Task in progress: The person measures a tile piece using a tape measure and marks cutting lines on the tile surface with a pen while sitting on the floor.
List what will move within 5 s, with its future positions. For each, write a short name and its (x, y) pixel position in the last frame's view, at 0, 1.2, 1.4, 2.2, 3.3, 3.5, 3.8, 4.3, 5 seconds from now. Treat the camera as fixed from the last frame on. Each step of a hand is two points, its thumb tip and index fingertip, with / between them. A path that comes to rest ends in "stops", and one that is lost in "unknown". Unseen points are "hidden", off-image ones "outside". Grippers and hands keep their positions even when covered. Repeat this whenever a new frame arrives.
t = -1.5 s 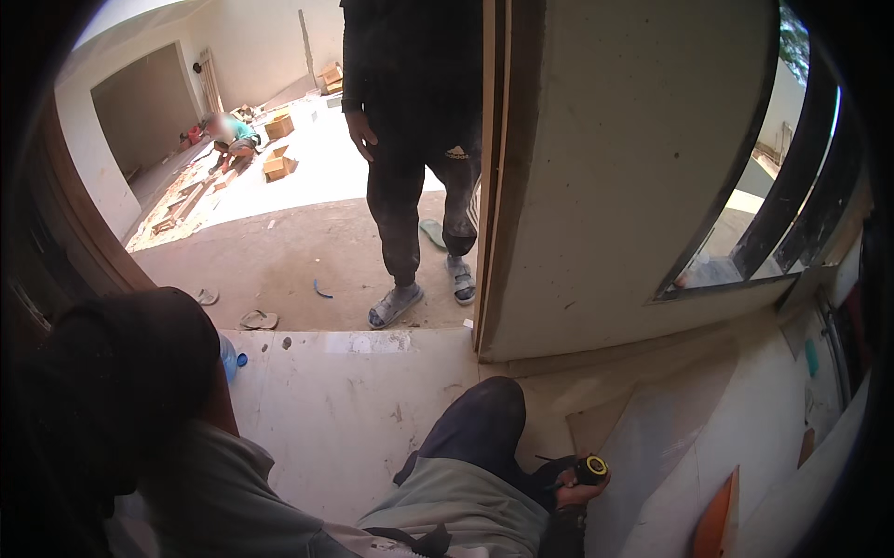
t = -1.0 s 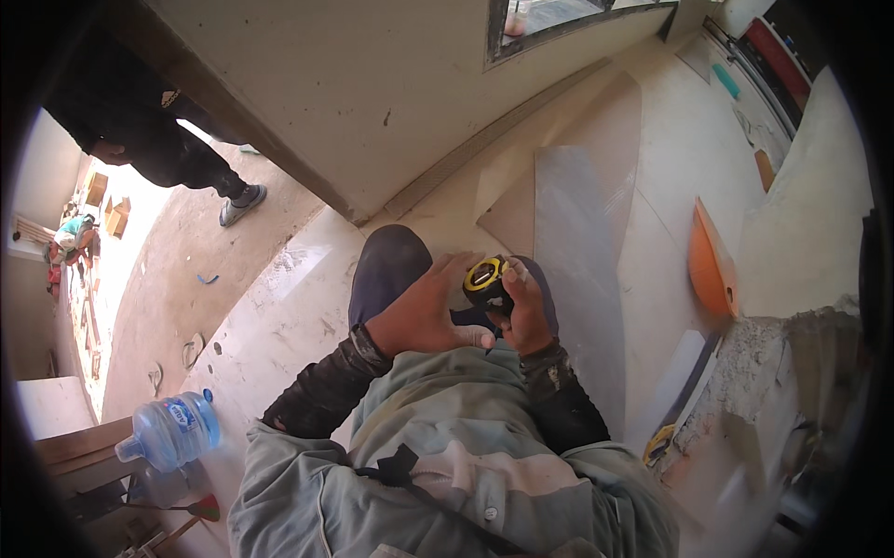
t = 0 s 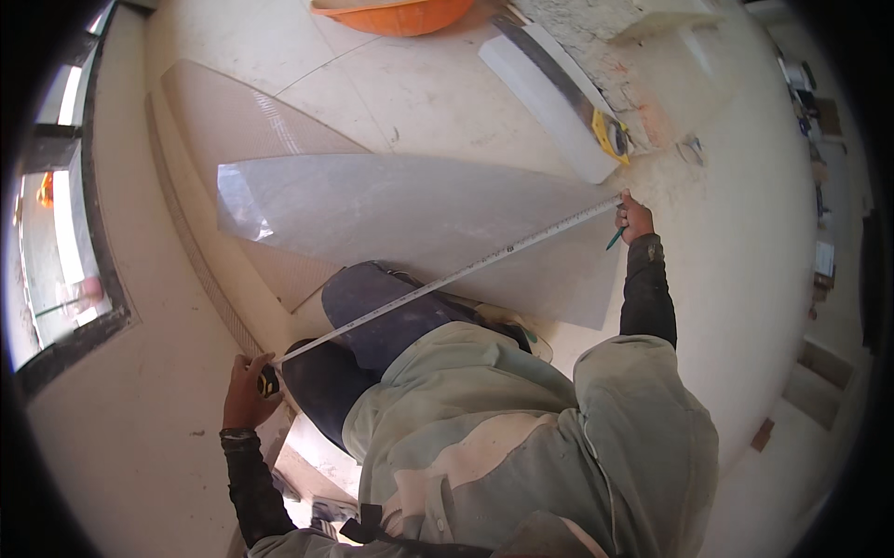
yellow and black tape measure: (268, 379) (339, 209) (314, 188) (210, 182) (201, 195) (201, 189) (198, 185) (184, 229) (251, 366)
green and white pen: (617, 233) (562, 226) (556, 226) (526, 231) (499, 217) (501, 217) (498, 207) (478, 216) (525, 280)
left hand: (285, 394)/(272, 360) (332, 219)/(329, 188) (296, 200)/(295, 174) (207, 191)/(205, 165) (199, 206)/(204, 184) (201, 200)/(205, 183) (201, 185)/(198, 182) (196, 228)/(191, 233) (262, 362)/(257, 362)
right hand: (619, 191)/(617, 200) (578, 191)/(570, 197) (568, 186)/(558, 192) (504, 198)/(512, 207) (478, 215)/(489, 223) (476, 213)/(489, 222) (473, 204)/(485, 213) (457, 211)/(461, 218) (549, 244)/(532, 233)

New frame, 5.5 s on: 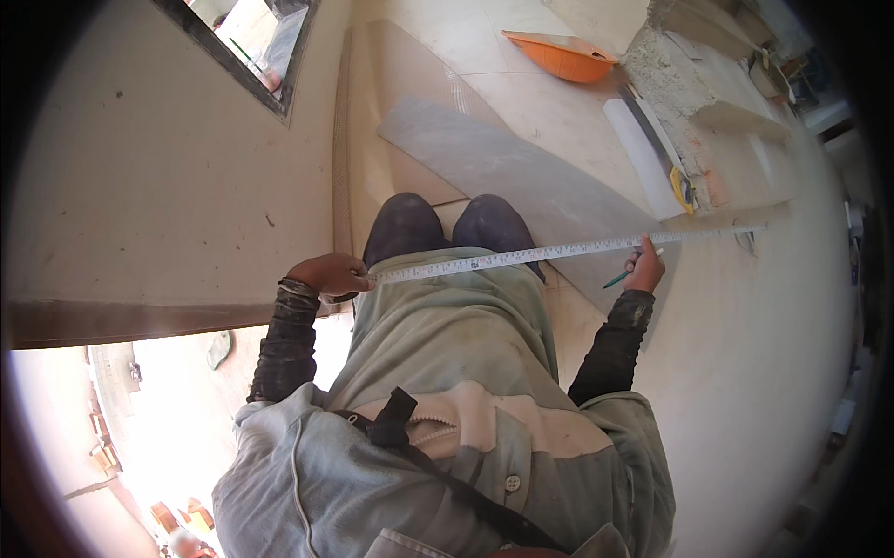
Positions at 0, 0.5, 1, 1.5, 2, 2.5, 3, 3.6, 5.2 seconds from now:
yellow and black tape measure: (344, 287) (503, 271) (362, 240) (344, 207) (347, 207) (342, 201) (506, 215) (664, 336) (631, 389)
green and white pen: (620, 276) (570, 216) (649, 326) (680, 298) (685, 272) (690, 270) (602, 257) (669, 350) (634, 391)
left hand: (374, 283)/(361, 284) (521, 248)/(519, 258) (376, 226)/(373, 235) (351, 196)/(343, 205) (354, 196)/(346, 207) (354, 187)/(350, 200) (511, 187)/(514, 205) (675, 311)/(664, 315) (490, 180)/(491, 171)
right hand: (644, 232)/(640, 239) (540, 212)/(546, 224) (641, 288)/(643, 288) (662, 289)/(666, 294) (668, 265)/(675, 272) (672, 262)/(680, 267) (578, 245)/(606, 232) (658, 336)/(672, 322) (626, 385)/(633, 383)

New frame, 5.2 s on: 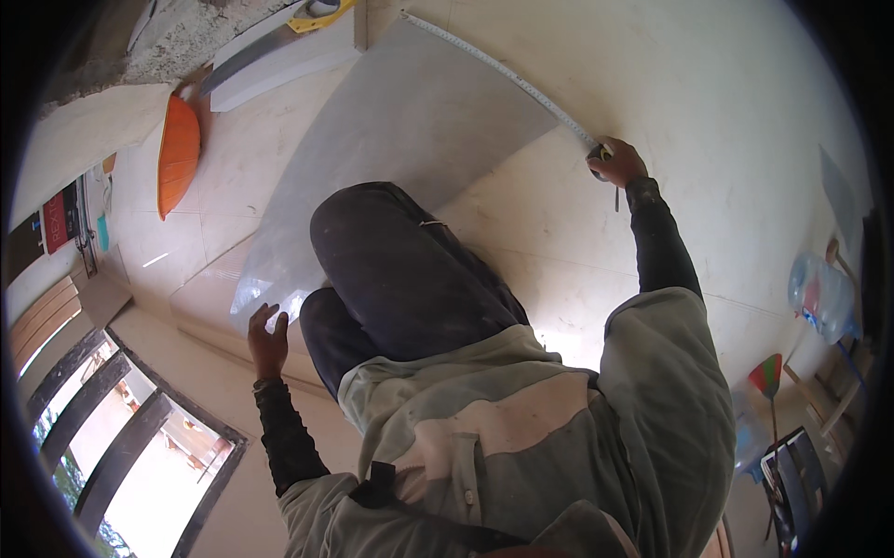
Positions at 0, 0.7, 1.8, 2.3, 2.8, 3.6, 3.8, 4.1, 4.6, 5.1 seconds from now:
yellow and black tape measure: (601, 159) (606, 190) (578, 164) (580, 163) (580, 157) (573, 155) (573, 155) hidden hidden hidden
green and white pen: (608, 148) (613, 175) (585, 148) (587, 147) (588, 154) (601, 163) (578, 160) (569, 157) stops
left hand: (283, 317)/(276, 308) (284, 280)/(276, 264) (509, 165)/(496, 119) (509, 157)/(506, 94) (512, 156)/(525, 97) (516, 166)/(528, 104) stops
right hand: (591, 160)/(597, 139) (595, 183)/(602, 172) (570, 157)/(574, 155) (572, 155)/(576, 153) (572, 159)/(579, 144) (625, 157)/(603, 146) (573, 150)/(578, 151) (562, 150)/(565, 145) stops

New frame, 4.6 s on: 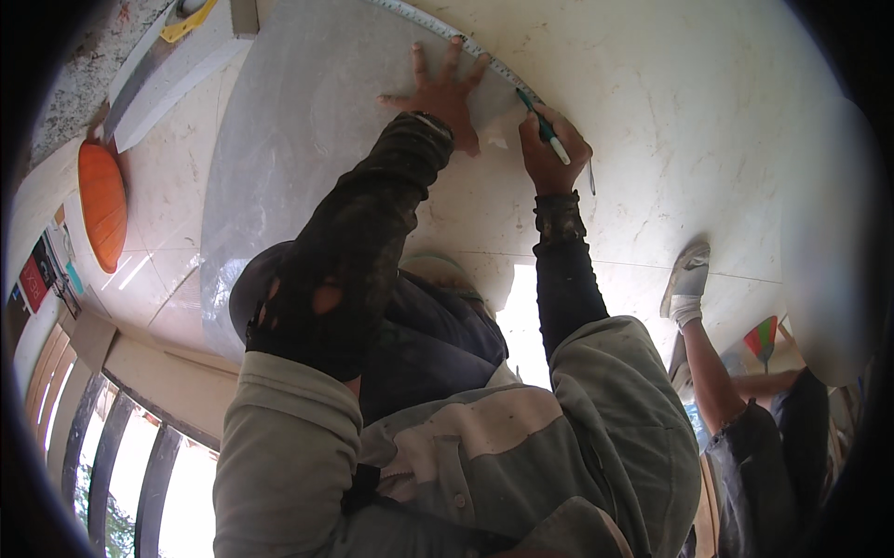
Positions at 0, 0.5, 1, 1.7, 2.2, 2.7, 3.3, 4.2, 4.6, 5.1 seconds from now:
yellow and black tape measure: hidden hidden hidden (551, 137) (558, 125) (363, 437) (288, 439) (308, 398) stops
green and white pen: (543, 127) (543, 128) (543, 126) (561, 125) (565, 106) (418, 342) (246, 405) (209, 328) (192, 334) (205, 356)
right hand: (534, 116)/(538, 108) (534, 116)/(537, 106) (535, 116)/(536, 109) (530, 132)/(559, 105) (536, 122)/(550, 108) (361, 340)/(358, 320) (253, 418)/(246, 394) (218, 335)/(209, 324) (194, 340)/(193, 332) (213, 363)/(214, 358)

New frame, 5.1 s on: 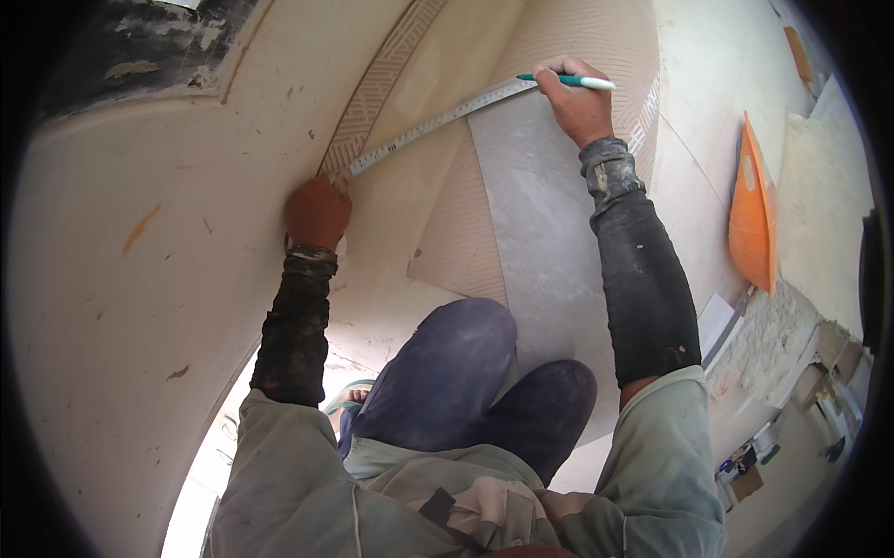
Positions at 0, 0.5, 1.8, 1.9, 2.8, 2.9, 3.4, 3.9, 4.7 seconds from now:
yellow and black tape measure: (324, 206) (322, 203) (323, 205) (322, 206) (324, 211) (324, 211) (324, 217) (329, 198) (432, 463)
green and white pen: (567, 81) (511, 82) (509, 80) (510, 80) (510, 82) (509, 82) (562, 122) (563, 461) (512, 509)
left hand: (344, 177)/(330, 188) (344, 175)/(329, 186) (344, 178)/(329, 185) (346, 174)/(330, 185) (343, 176)/(331, 188) (343, 175)/(330, 188) (342, 179)/(333, 192) (344, 167)/(330, 176) (467, 444)/(459, 457)
right hand: (540, 74)/(539, 68) (490, 87)/(486, 82) (486, 88)/(485, 85) (487, 88)/(486, 85) (485, 89)/(487, 85) (485, 90)/(487, 86) (537, 111)/(532, 103) (564, 448)/(570, 435) (509, 502)/(524, 502)

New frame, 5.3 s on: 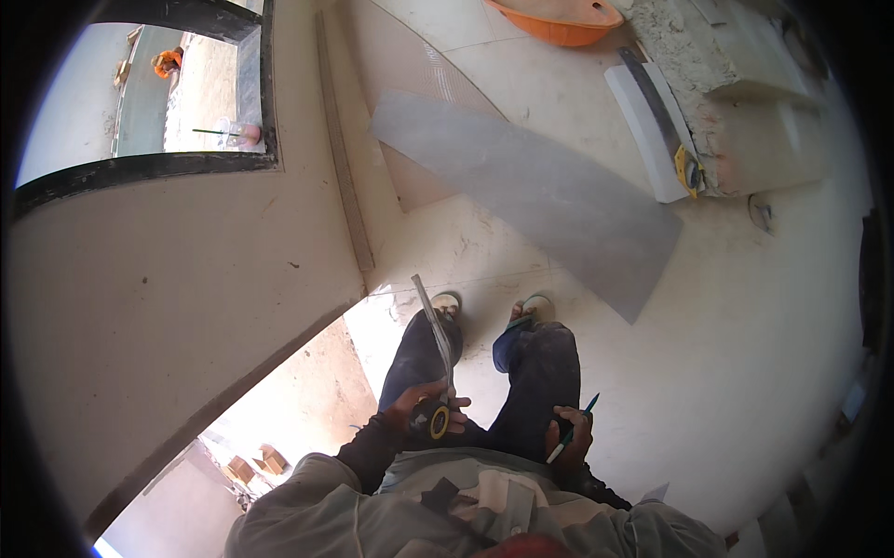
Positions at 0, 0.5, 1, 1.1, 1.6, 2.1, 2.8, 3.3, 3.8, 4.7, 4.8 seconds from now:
yellow and black tape measure: (432, 420) (440, 473) (541, 482) (586, 476) (758, 498) (841, 420) hidden hidden hidden hidden hidden
green and white pen: (573, 428) (552, 472) (586, 496) (628, 481) (772, 492) hidden hidden hidden hidden hidden hidden
left hand: (441, 380)/(449, 396) (435, 433)/(450, 448) (540, 423)/(549, 425) (595, 423)/(591, 419) (759, 341)/(750, 348) (698, 317)/(684, 324) unknown
right hand: (553, 424)/(564, 415) (534, 462)/(543, 456) (565, 487)/(559, 464) (610, 486)/(600, 463) (758, 503)/(756, 491) (838, 426)/(838, 417) unknown

